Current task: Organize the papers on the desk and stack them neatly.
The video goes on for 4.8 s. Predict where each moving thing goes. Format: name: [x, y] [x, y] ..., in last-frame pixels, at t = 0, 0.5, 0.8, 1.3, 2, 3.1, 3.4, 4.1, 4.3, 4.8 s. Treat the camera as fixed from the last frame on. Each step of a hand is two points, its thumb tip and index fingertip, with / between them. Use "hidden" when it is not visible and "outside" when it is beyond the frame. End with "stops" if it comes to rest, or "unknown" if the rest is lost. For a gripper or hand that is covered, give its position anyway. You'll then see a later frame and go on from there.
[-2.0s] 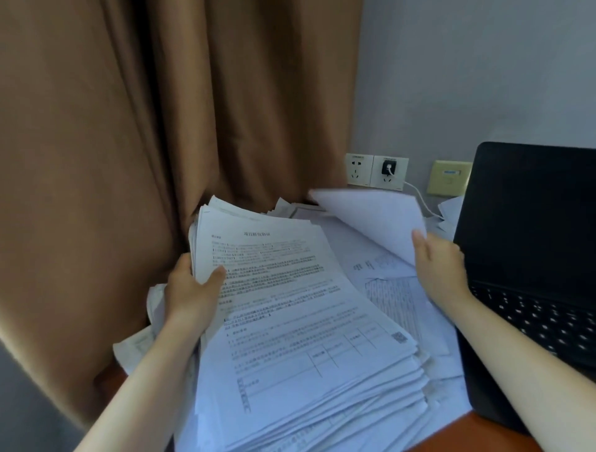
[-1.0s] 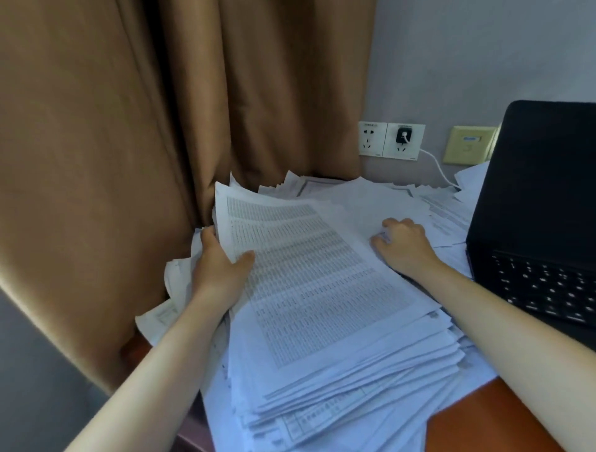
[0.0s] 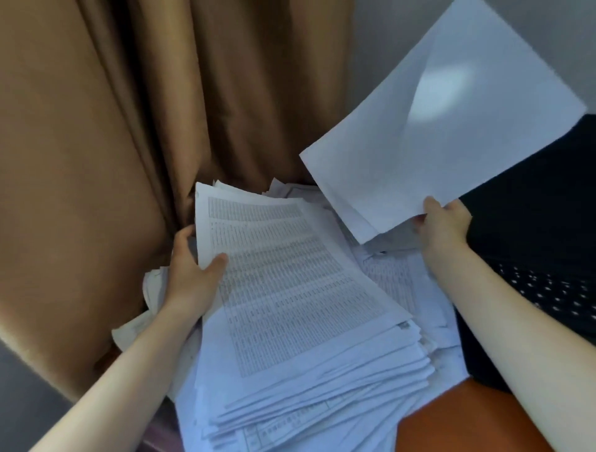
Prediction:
thick stack of papers: [293, 312] [300, 328] [299, 321] [298, 324] [295, 326] [296, 325] [292, 325] [299, 322] [295, 321] [296, 327]
sheet with dense printed table: [279, 284] [226, 347] hidden hidden hidden hidden hidden hidden hidden hidden
blank white sheet: [442, 126] [309, 300] [294, 298] [294, 301] [286, 298] hidden hidden hidden hidden hidden
printed agreement form: hidden [371, 223] [371, 223] [362, 224] [385, 175] [298, 302] [288, 307] [294, 308] [294, 303] [272, 332]
business license copy with ornate border: hidden [330, 197] [330, 197] [330, 197] [330, 197] [330, 197] [330, 197] [342, 185] [349, 180] [327, 264]
left hand: [224, 249]/[199, 224] [197, 224]/[198, 220] [232, 253]/[218, 234] [234, 259]/[214, 221] [230, 259]/[211, 226] [225, 247]/[220, 237] [234, 259]/[213, 224] [233, 259]/[214, 221] [232, 259]/[214, 222] [221, 239]/[216, 225]
right hand: [422, 203]/[433, 208] [351, 253]/[349, 252] [344, 254]/[367, 263] [381, 231]/[402, 224] [420, 202]/[411, 202] [338, 228]/[331, 228] [349, 228]/[347, 220] [393, 206]/[374, 192] [396, 191]/[371, 176] [279, 284]/[259, 275]

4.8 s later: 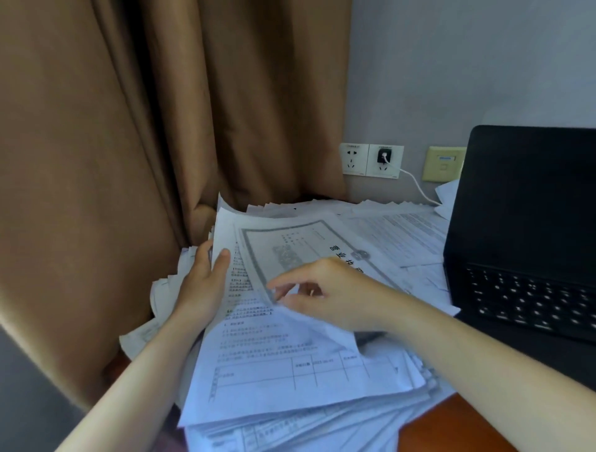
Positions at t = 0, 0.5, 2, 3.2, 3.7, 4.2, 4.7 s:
thick stack of papers: [298, 336] [300, 332] [286, 324] [300, 319] [297, 325] [301, 322] [304, 325]
printed agreement form: [275, 340] [254, 354] hidden hidden hidden hidden hidden
business license copy with ornate border: [326, 266] [323, 290] [268, 312] [286, 296] [275, 352] [274, 363] hidden
printed agreement form with QR code: [396, 238] [396, 238] [396, 238] [384, 205] [302, 281] stops
left hand: [226, 248]/[221, 234] [240, 258]/[223, 236] [236, 257]/[221, 243] [238, 267]/[224, 252] [214, 241]/[212, 245] [238, 269]/[223, 247] [236, 257]/[228, 249]
right hand: [282, 292]/[263, 283] [364, 254]/[371, 254] [321, 420]/[280, 321] [401, 218]/[396, 231] [356, 303]/[334, 307] [363, 285]/[350, 256] [373, 277]/[354, 249]

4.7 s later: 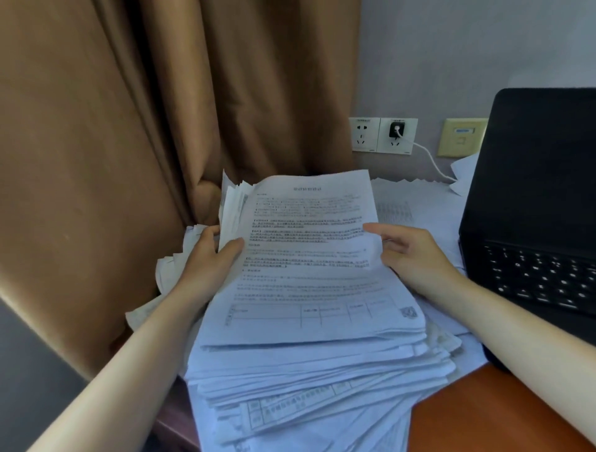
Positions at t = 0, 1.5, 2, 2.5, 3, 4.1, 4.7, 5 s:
thick stack of papers: [312, 303] [304, 303] [301, 305] [300, 302] [300, 302] [301, 314] [306, 313] [305, 309]
printed agreement form with QR code: [312, 261] [298, 279] [297, 281] [297, 278] [297, 282] [245, 324] hidden hidden
table sheet with torn edge: [396, 212] [391, 236] [399, 235] [398, 216] [480, 154] [352, 204] [316, 241] [350, 213]
printed agreement form with QR code: hidden hidden hidden hidden [408, 237] [322, 297] [296, 317] [290, 290]
left hand: [241, 234]/[233, 226] [249, 249]/[236, 224] [249, 249]/[236, 226] [246, 251]/[235, 226] [245, 251]/[234, 227] [231, 233]/[236, 230] [235, 245]/[239, 236] [235, 246]/[238, 236]
right hand: [384, 254]/[365, 226] [394, 245]/[412, 229] [417, 234]/[416, 246] [423, 230]/[438, 246] [518, 199]/[500, 201] [402, 219]/[388, 221] [371, 231]/[379, 266] [405, 209]/[404, 236]

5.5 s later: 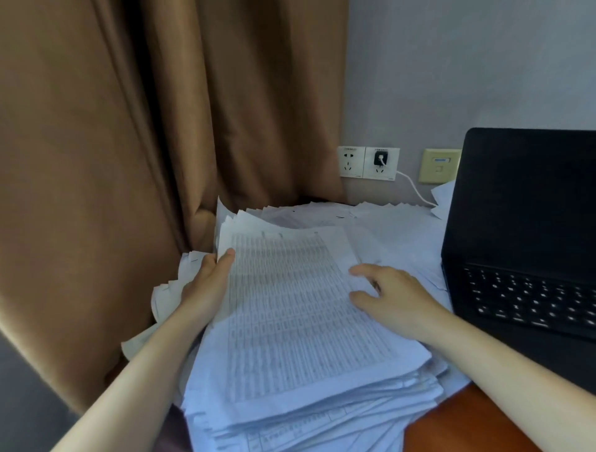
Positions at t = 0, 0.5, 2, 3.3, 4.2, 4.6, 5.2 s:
thick stack of papers: [298, 336] [301, 327] [296, 346] [291, 325] [288, 327] [283, 329] [294, 335]
table sheet with torn edge: [298, 317] [297, 314] [278, 375] [299, 380] [296, 380] [297, 379] hidden
grid sheet with red marks: [377, 247] [379, 256] [306, 285] [292, 293] [284, 294] [275, 301] [223, 371]
sheet with striped table: hidden hidden hidden [352, 226] [365, 212] [363, 209] [295, 302]
left hand: [233, 246]/[229, 258] [240, 254]/[230, 242] [220, 258]/[211, 225] [229, 257]/[218, 246] [230, 260]/[215, 249] [225, 257]/[214, 250] [204, 234]/[219, 246]
right hand: [347, 287]/[346, 257] [368, 261]/[373, 246] [361, 278]/[355, 260] [401, 231]/[409, 251] [426, 214]/[415, 229] [441, 227]/[431, 225] [381, 281]/[376, 280]

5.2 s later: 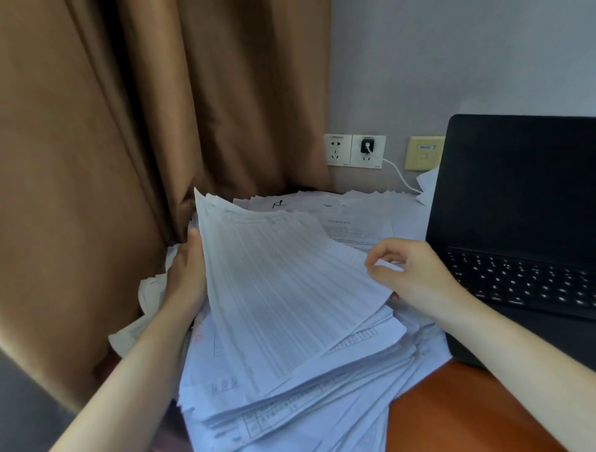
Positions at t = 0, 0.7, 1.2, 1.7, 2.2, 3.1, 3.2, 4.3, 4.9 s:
thick stack of papers: [284, 322] [288, 318] [286, 318] [283, 316] [277, 317] [282, 320] [281, 320] [276, 316] [284, 309]
sheet with striped table: [284, 289] [284, 295] [282, 299] [279, 297] [273, 298] [263, 373] [262, 375] hidden hidden
printed agreement form with QR code: [354, 231] [354, 231] [363, 249] [362, 231] [438, 173] [305, 264] [286, 281] [271, 304] [278, 290]
pair of blank white sheets: hidden hidden hidden hidden hidden [367, 226] [367, 226] [367, 226] [363, 248]
left hand: [191, 224]/[207, 236] [219, 256]/[201, 241] [218, 257]/[204, 242] [219, 257]/[206, 243] [218, 258]/[204, 243] [203, 236]/[202, 240] [212, 240]/[206, 239] [221, 254]/[211, 243] [222, 253]/[208, 236]
right hand: [367, 266]/[362, 265] [385, 264]/[392, 262] [376, 262]/[378, 243] [382, 261]/[384, 274] [474, 212]/[459, 217] [339, 253]/[323, 249] [328, 265]/[313, 258] [324, 389]/[285, 300] [368, 258]/[384, 239]

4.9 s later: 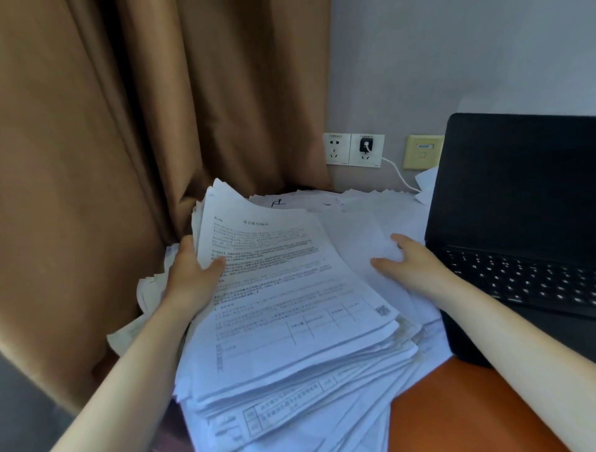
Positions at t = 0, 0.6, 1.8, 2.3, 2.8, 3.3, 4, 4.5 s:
thick stack of papers: [284, 308] [284, 311] [288, 319] [293, 318] [294, 318] [296, 319] [298, 318] [290, 323]
printed agreement form with QR code: [279, 289] [280, 288] [230, 337] [219, 362] [220, 359] [220, 360] [221, 357] [222, 330]
pair of blank white sheets: [363, 247] [366, 246] [312, 251] [297, 286] [301, 284] [307, 286] [305, 284] [339, 275]
left hand: [222, 251]/[208, 235] [222, 252]/[208, 237] [200, 233]/[201, 242] [234, 262]/[212, 244] [228, 257]/[211, 240] [223, 256]/[209, 238] [224, 256]/[211, 240] [219, 252]/[212, 242]
right hand: [368, 257]/[384, 237] [370, 250]/[389, 254] [365, 253]/[361, 247] [357, 264]/[357, 245] [347, 245]/[344, 256] [349, 245]/[356, 257] [325, 232]/[318, 222] [354, 231]/[355, 236]

